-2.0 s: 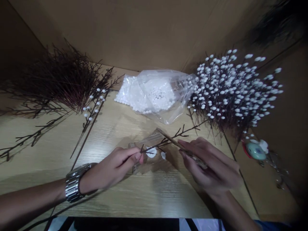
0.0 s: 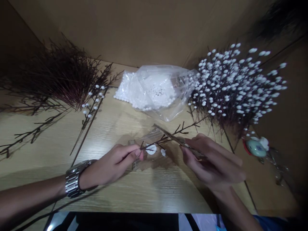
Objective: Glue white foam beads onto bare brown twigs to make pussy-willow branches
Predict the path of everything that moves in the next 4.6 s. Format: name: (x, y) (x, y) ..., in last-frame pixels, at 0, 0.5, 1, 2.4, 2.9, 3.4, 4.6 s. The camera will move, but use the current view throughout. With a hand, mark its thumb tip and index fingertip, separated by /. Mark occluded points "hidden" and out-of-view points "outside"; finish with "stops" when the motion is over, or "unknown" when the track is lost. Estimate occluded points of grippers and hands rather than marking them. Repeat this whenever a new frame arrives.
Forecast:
bare brown twig: (169, 137) (170, 137) (157, 118) (158, 120) (158, 120) (160, 139) (159, 140)
brown cardboard glue applicator: (179, 142) (178, 143) (209, 129) (191, 131) (191, 133) (223, 129) (210, 129)
left hand: (140, 151)/(142, 162) (140, 151)/(142, 162) (135, 143)/(136, 155) (137, 144)/(138, 156) (136, 144)/(137, 156) (138, 152)/(140, 162) (139, 152)/(140, 163)
right hand: (185, 150)/(183, 142) (184, 151)/(184, 140) (192, 141)/(196, 146) (186, 139)/(189, 146) (186, 141)/(189, 140) (213, 137)/(228, 163) (209, 137)/(214, 150)

